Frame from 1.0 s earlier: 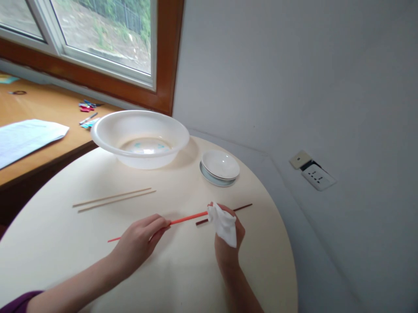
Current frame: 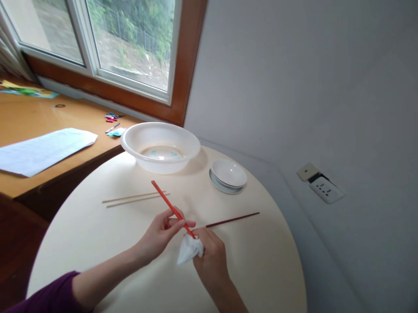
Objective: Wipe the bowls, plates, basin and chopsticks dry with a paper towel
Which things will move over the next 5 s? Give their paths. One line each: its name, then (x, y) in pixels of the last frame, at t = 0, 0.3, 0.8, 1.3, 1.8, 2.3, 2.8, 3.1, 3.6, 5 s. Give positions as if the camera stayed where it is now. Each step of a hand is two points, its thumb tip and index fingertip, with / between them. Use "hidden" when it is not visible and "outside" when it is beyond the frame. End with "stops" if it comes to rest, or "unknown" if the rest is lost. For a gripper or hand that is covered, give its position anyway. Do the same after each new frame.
orange-red chopstick: (175, 211) (199, 227) (231, 240) (238, 230) (238, 222) (237, 221) stops
white paper towel: (189, 250) (224, 249) (250, 248) (249, 237) (247, 236) (248, 236) (248, 236) (252, 238) (251, 236) (205, 225)
light wooden chopstick: (133, 197) (133, 197) (133, 197) (133, 197) (133, 197) (133, 197) (133, 197) (133, 197) (133, 197) (195, 189)
left hand: (189, 219)/(184, 221) (188, 220)/(185, 222) (206, 239)/(208, 239) (208, 237)/(206, 244) (210, 232)/(207, 237) (209, 231)/(211, 224) (210, 228)/(212, 226) (203, 221)/(205, 219) (124, 203)/(127, 203) (183, 204)/(182, 212)
right hand: (193, 236)/(189, 240) (229, 244)/(221, 243) (259, 246)/(248, 240) (256, 239)/(247, 224) (255, 239)/(244, 220) (256, 240)/(245, 219) (255, 239)/(244, 221) (254, 238)/(248, 222) (250, 236)/(247, 223) (201, 219)/(206, 219)

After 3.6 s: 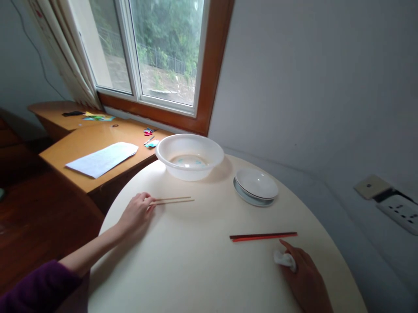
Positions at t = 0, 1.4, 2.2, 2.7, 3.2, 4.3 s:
white paper towel: (285, 259) (229, 235) (218, 225) (211, 217) (195, 237) (225, 245)
light wooden chopstick: (167, 199) (218, 196) (198, 184) (177, 178) (171, 183) (203, 191)
left hand: (156, 205)/(158, 205) (206, 210)/(205, 218) (202, 211)/(197, 216) (188, 209)/(195, 205) (183, 214)/(189, 212) (200, 206)/(202, 215)
right hand: (284, 258)/(280, 242) (224, 228)/(229, 229) (234, 235)/(232, 229) (237, 234)/(239, 229) (220, 235)/(215, 232) (227, 235)/(226, 236)

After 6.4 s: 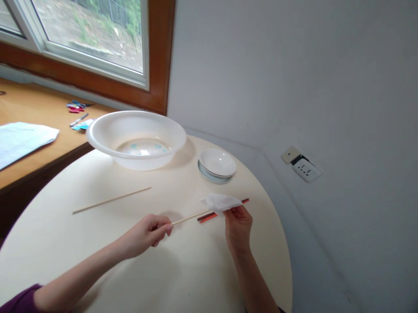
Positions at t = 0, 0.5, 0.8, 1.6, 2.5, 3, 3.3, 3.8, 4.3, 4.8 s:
white paper towel: (222, 203) (221, 201) (210, 209) (172, 235) (190, 229) (187, 231) (200, 218) (208, 209) (219, 223) (218, 232)
light wooden chopstick: (192, 217) (188, 208) (175, 204) (150, 216) (170, 239) (173, 236) (178, 231) (181, 224) (181, 230) (182, 223)
left hand: (175, 227)/(165, 241) (166, 214)/(166, 221) (156, 201)/(155, 210) (152, 195)/(152, 209) (181, 236)/(170, 255) (178, 241)/(165, 251) (179, 231)/(169, 250) (175, 230)/(175, 238) (176, 234)/(176, 243) (175, 229)/(174, 238)
right hand: (219, 204)/(222, 200) (224, 201)/(226, 200) (212, 208)/(213, 210) (177, 248)/(167, 245) (190, 225)/(190, 221) (188, 226)/(186, 228) (204, 214)/(206, 215) (214, 209)/(216, 203) (219, 214)/(216, 212) (218, 215)/(222, 223)

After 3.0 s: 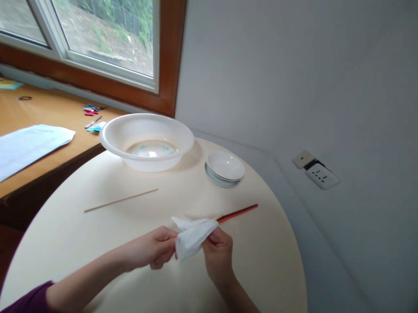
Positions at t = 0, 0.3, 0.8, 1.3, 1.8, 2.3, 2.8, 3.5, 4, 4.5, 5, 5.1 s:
white paper towel: (194, 236) (207, 223) (215, 214) (227, 230) (226, 239) (194, 261) (224, 239) (202, 242) (217, 227) (271, 245) stops
light wooden chopstick: (180, 241) (184, 235) (188, 228) (188, 234) (189, 227) (165, 231) (193, 223) (197, 233) (210, 232) (234, 222) stops
left hand: (185, 246)/(171, 256) (185, 236)/(175, 255) (182, 234)/(181, 242) (182, 238)/(182, 247) (181, 233)/(180, 242) (182, 239)/(178, 244) (178, 221)/(176, 225) (186, 236)/(179, 241) (187, 241)/(180, 251) (211, 227)/(212, 227) (215, 224)/(215, 225) (215, 223)/(215, 223)
right hand: (195, 231)/(193, 233) (212, 219)/(213, 220) (222, 214)/(224, 208) (227, 220)/(224, 218) (227, 221)/(230, 230) (186, 247)/(184, 251) (217, 229)/(213, 230) (199, 234)/(194, 234) (207, 233)/(206, 243) (278, 235)/(275, 230) stops

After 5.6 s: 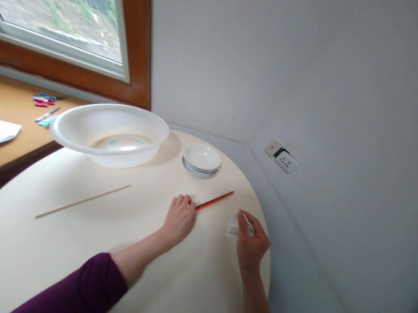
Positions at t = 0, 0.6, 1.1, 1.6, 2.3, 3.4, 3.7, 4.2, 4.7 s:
white paper towel: (236, 225) (234, 226) (225, 232) (217, 237) (183, 245) (138, 203) (141, 197) (142, 200) (138, 202)
light wooden chopstick: (84, 201) (84, 201) (84, 201) (84, 201) (108, 181) (154, 183) (158, 183) (167, 186) (168, 200)
left hand: (192, 213)/(192, 210) (194, 213)/(194, 210) (188, 211)/(185, 218) (114, 195)/(118, 196) (94, 196)/(94, 197) (143, 205)/(142, 205) (142, 207)/(140, 209) (145, 204)/(142, 213) (143, 202)/(142, 208)
right hand: (241, 215)/(239, 212) (238, 213)/(236, 211) (233, 221)/(229, 223) (230, 230)/(227, 233) (194, 236)/(190, 244) (134, 201)/(130, 199) (139, 199)/(137, 200) (140, 198)/(143, 196) (137, 200)/(140, 203)

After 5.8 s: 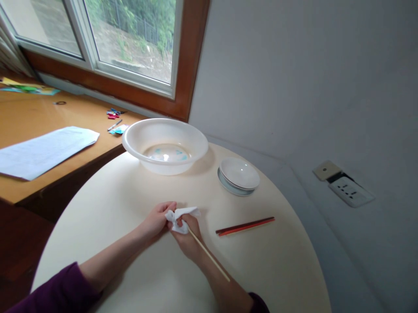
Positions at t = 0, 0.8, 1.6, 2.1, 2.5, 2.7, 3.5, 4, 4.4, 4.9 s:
white paper towel: (180, 219) (188, 248) (174, 278) (178, 274) (182, 262) (194, 239) (195, 256) (209, 290) (262, 278) outside
light wooden chopstick: (199, 243) (173, 224) (165, 237) (171, 233) (155, 224) (165, 226) (188, 245) (177, 260) (174, 277) (161, 309)
left hand: (181, 203)/(176, 218) (162, 187)/(155, 202) (170, 190)/(160, 203) (180, 205)/(175, 213) (174, 198)/(166, 209) (178, 211)/(175, 222) (189, 251)/(188, 266) (177, 271)/(184, 281) (174, 287)/(177, 295) outside
right hand: (169, 225)/(180, 228) (178, 254)/(181, 269) (159, 295)/(147, 296) (164, 284)/(149, 287) (180, 275)/(169, 269) (197, 250)/(187, 248) (194, 233)/(201, 246) (214, 258)/(216, 281) (287, 255)/(275, 277) outside

